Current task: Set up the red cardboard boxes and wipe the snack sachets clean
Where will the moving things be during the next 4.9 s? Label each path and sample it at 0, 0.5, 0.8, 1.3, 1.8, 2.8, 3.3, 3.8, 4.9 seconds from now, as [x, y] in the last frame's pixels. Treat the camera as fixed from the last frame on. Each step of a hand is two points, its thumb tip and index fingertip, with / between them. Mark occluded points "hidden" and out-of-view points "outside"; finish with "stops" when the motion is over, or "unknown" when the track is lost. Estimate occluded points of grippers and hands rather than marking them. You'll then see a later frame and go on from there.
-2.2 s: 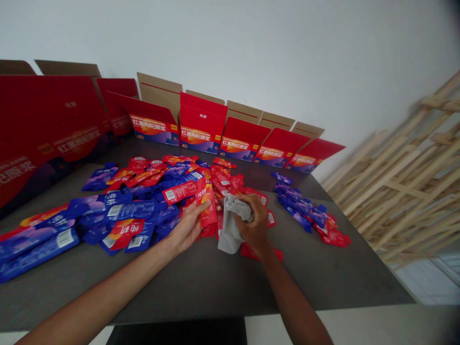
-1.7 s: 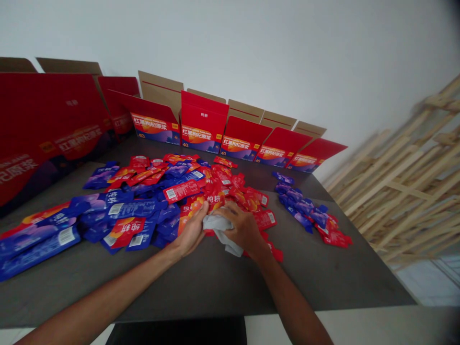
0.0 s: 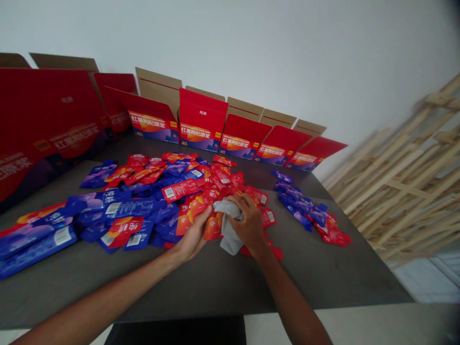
white wiping cloth: [229, 225] [222, 233] [228, 225] [228, 226] [218, 234] [259, 229] [316, 217] [317, 215] [239, 221]
red snack sachet: [214, 218] [209, 206] [212, 214] [212, 216] [207, 202] [247, 193] [306, 199] [300, 200] [300, 200]
left hand: [213, 205]/[227, 203] [206, 197]/[221, 196] [211, 203]/[225, 202] [211, 204]/[224, 203] [201, 194]/[218, 192] [208, 202]/[224, 198] [211, 205]/[228, 203] [215, 207]/[229, 205] [207, 208]/[207, 198]
right hand: [228, 213]/[222, 200] [216, 226]/[209, 213] [224, 217]/[218, 204] [224, 217]/[219, 204] [212, 233]/[206, 220] [255, 199]/[255, 204] [311, 200]/[313, 205] [307, 191]/[312, 194] [234, 202]/[232, 197]

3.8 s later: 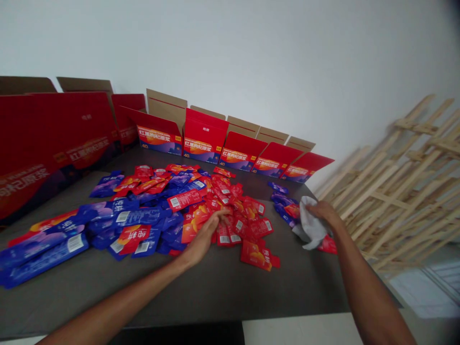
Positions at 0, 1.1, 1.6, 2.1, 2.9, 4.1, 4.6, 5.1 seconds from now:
white wiping cloth: [310, 224] [239, 229] [233, 229] [234, 225] [247, 216] [221, 228] [230, 226] [243, 221]
red snack sachet: hidden hidden [202, 207] [217, 209] [221, 208] [223, 207] [223, 213] [226, 218]
left hand: [219, 216]/[231, 214] [210, 217]/[209, 208] [196, 198]/[196, 208] [203, 204]/[211, 201] [207, 205]/[216, 199] [211, 207]/[220, 199] [211, 209]/[223, 201] [213, 212]/[227, 205]
right hand: [301, 202]/[305, 204] [235, 211]/[233, 206] [234, 212]/[233, 209] [236, 214]/[236, 207] [248, 208]/[251, 199] [222, 229]/[214, 218] [230, 223]/[225, 211] [244, 211]/[242, 202]

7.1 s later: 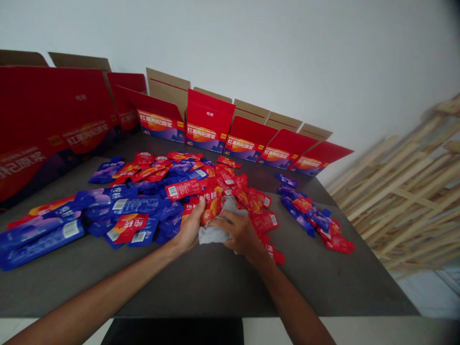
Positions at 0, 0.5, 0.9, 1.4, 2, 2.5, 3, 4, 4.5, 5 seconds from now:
white wiping cloth: [218, 228] [229, 220] [229, 220] [221, 227] [225, 223] [228, 220] [221, 226] [297, 231] [326, 233] [329, 233]
red snack sachet: [211, 204] [218, 217] [217, 218] [214, 204] [217, 211] [216, 216] [213, 203] [267, 205] [311, 207] [311, 207]
left hand: [206, 197]/[224, 199] [214, 204]/[232, 204] [213, 204]/[232, 204] [209, 196]/[229, 196] [212, 200]/[230, 201] [212, 202]/[230, 202] [207, 195]/[227, 196] [215, 210]/[230, 203] [214, 207]/[225, 200] [222, 212]/[232, 211]
right hand: [223, 233]/[207, 224] [227, 220]/[220, 208] [230, 219]/[222, 205] [222, 230]/[211, 218] [226, 223]/[216, 209] [227, 219]/[220, 205] [221, 229]/[212, 215] unknown

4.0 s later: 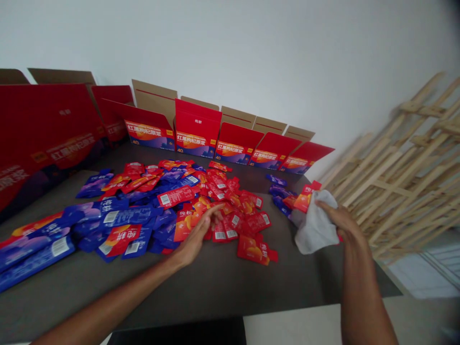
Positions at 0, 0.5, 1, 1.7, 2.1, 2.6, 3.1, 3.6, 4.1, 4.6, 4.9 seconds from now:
white wiping cloth: [288, 228] [316, 228] [317, 227] [243, 234] [242, 235] [226, 240] [228, 230] [212, 246] [220, 235] [217, 237] [216, 239]
red snack sachet: [254, 206] [292, 204] stops
red snack sachet: hidden hidden hidden [200, 209] [202, 208] [204, 227] [206, 233] [201, 226] [207, 236] [205, 233] [204, 231]
left hand: [208, 215]/[223, 207] [207, 212]/[218, 204] [215, 216]/[225, 215] [210, 224]/[218, 211] [211, 217]/[212, 218] [202, 202]/[203, 207] [207, 210]/[218, 209] [201, 204]/[209, 202] [209, 211]/[216, 211] stops

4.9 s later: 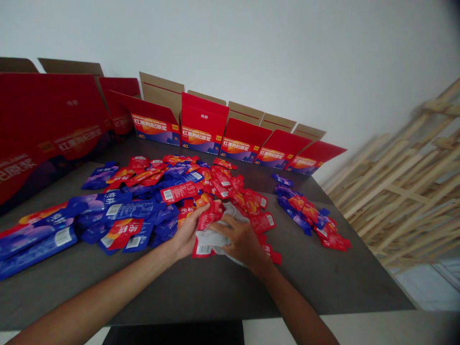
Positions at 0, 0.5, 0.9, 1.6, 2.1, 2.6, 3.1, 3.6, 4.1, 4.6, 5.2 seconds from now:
white wiping cloth: [218, 238] [222, 232] [213, 242] [213, 242] [226, 241] [230, 258] [230, 245] [224, 237] [228, 235] [226, 241] [225, 241]
red snack sachet: [206, 229] [209, 235] [204, 222] [204, 222] [207, 229] [205, 230] [214, 210] [213, 213] stops
left hand: [212, 206]/[218, 206] [214, 210]/[223, 208] [204, 199]/[213, 197] [204, 199]/[213, 196] [212, 204]/[213, 200] [216, 206]/[204, 205] [211, 204]/[223, 201] [209, 204]/[228, 207] [213, 207]/[229, 205] stops
right hand: [219, 241]/[207, 227] [223, 234]/[212, 219] [216, 248]/[202, 237] [216, 250]/[202, 238] [219, 237]/[214, 219] [214, 238]/[222, 244] [229, 217]/[234, 208] [223, 238]/[211, 227] [229, 228]/[220, 213] [225, 233]/[215, 219] [226, 235]/[213, 220]

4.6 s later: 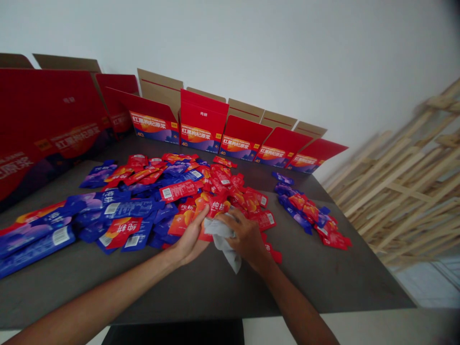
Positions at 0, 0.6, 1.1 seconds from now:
white wiping cloth: [225, 240] [225, 240] [216, 243]
right hand: [225, 232]/[214, 218] [225, 234]/[212, 219] [217, 245]/[202, 234]

